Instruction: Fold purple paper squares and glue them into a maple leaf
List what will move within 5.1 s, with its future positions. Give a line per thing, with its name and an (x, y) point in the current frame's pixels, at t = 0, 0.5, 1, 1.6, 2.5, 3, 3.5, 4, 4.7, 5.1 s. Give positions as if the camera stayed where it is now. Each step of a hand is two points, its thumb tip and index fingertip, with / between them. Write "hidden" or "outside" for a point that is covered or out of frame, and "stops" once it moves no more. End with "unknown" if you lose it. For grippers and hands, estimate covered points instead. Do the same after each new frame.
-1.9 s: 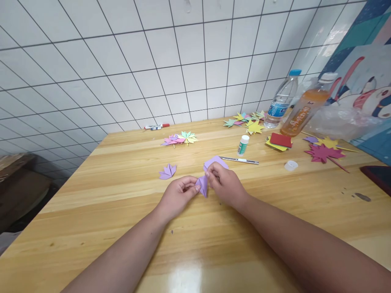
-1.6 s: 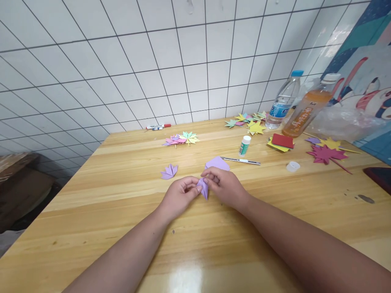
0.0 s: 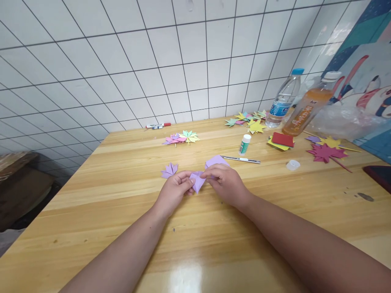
left hand: (199, 179)/(199, 176) (202, 181)/(201, 177) (201, 182)/(201, 177) (200, 181)/(201, 177) (204, 188)/(202, 178) (202, 185)/(202, 178) stops
right hand: (209, 177)/(200, 177) (209, 182)/(201, 183) (205, 182)/(198, 181) (204, 182)/(200, 181) (203, 183)/(201, 185) (204, 183)/(199, 183) (209, 178)/(200, 177) (201, 184)/(204, 187) (203, 179)/(205, 176) (204, 180)/(205, 181)

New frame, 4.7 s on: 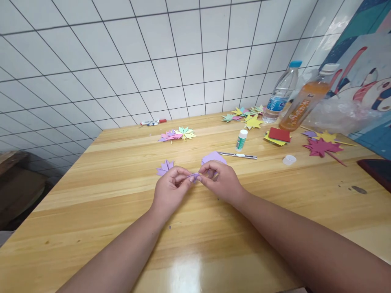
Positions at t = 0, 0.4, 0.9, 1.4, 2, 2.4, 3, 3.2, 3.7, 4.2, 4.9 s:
small folded purple paper piece: (195, 177) (196, 177) (198, 180) (200, 183) (201, 186) (197, 178) (196, 178) (197, 179) (198, 173) (208, 162) (215, 162)
purple paper maple leaf section: (165, 168) (165, 168) (165, 168) (165, 168) (165, 168) (165, 168) (165, 168) (165, 168) (165, 168) (175, 172) (187, 178)
left hand: (196, 177)/(190, 177) (197, 180)/(191, 180) (197, 184)/(203, 185) (199, 185)/(204, 180) (202, 184)/(201, 185) (198, 178)/(195, 179) (194, 176)/(194, 177) (197, 178)/(195, 178) (200, 181)/(197, 183) (174, 164)/(171, 154) (189, 182)/(183, 176)
right hand: (199, 177)/(201, 173) (199, 177)/(201, 178) (202, 180)/(202, 182) (202, 179)/(200, 179) (201, 181)/(203, 183) (200, 176)/(201, 179) (199, 179)/(201, 181) (199, 178)/(202, 181) (201, 177)/(202, 178) (208, 168)/(211, 172) (236, 144)/(245, 133)

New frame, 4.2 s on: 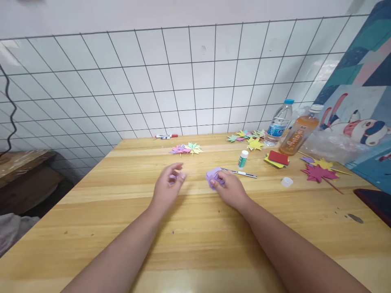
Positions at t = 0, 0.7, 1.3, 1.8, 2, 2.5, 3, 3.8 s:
purple paper maple leaf section: (182, 182) (192, 189) (212, 201) (212, 201) (210, 197) stops
green and white glue stick: (243, 159) (244, 159) (226, 175) (222, 186) (220, 186) (219, 185) (215, 185) (218, 183)
left hand: (183, 174)/(182, 165) (193, 192)/(189, 186) (208, 218)/(215, 206) (213, 231)/(217, 209) (216, 233)/(219, 207) (223, 225)/(221, 205) (222, 224)/(222, 207) (221, 227)/(222, 205)
right hand: (212, 181)/(215, 184) (238, 162)/(247, 153) (220, 173)/(221, 174) (216, 181)/(218, 186) (215, 183)/(218, 187) (211, 184)/(216, 187) (207, 184)/(213, 186) (212, 177)/(215, 181)

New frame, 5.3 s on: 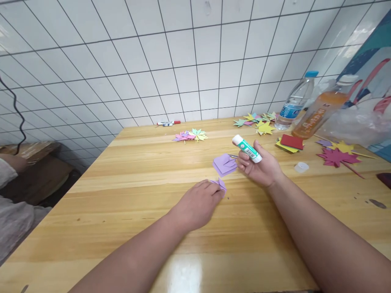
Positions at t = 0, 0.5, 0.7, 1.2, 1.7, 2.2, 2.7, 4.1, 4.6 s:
small folded purple paper piece: (228, 162) (228, 162) (228, 162) (226, 162) (227, 162) (215, 177) (224, 185) stops
purple paper maple leaf section: (220, 185) (220, 185) (221, 185) (219, 186) (215, 188) (214, 191) (218, 189) stops
green and white glue stick: (246, 149) (261, 144) (258, 145) stops
left hand: (215, 200)/(226, 195) (215, 201)/(226, 195) (216, 201)/(226, 195) (217, 197)/(222, 197) (211, 186)/(210, 186) (213, 182)/(212, 188) (213, 195)/(220, 192) (219, 202)/(223, 193) (220, 203)/(224, 195)
right hand: (254, 140)/(241, 149) (257, 146)/(260, 145) (253, 149)/(254, 147) (234, 162)/(233, 162) (231, 165)/(231, 166) (213, 181)/(213, 163) (224, 182)/(225, 180) (221, 181)/(222, 180) (221, 181)/(222, 180)

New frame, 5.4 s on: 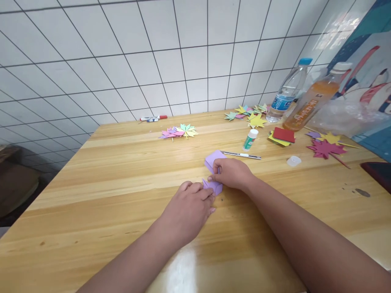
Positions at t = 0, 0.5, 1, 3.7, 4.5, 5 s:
small folded purple paper piece: (214, 186) (214, 187) (192, 183) (185, 170) stops
purple paper maple leaf section: (210, 188) (211, 190) (187, 190) (178, 176) stops
left hand: (215, 207)/(216, 202) (215, 203)/(216, 202) (177, 169)/(187, 175) unknown
right hand: (211, 180)/(218, 176) (213, 170)/(218, 174) (215, 176)/(204, 171) (214, 172)/(210, 161) (220, 175)/(218, 173) (225, 188)/(223, 190)

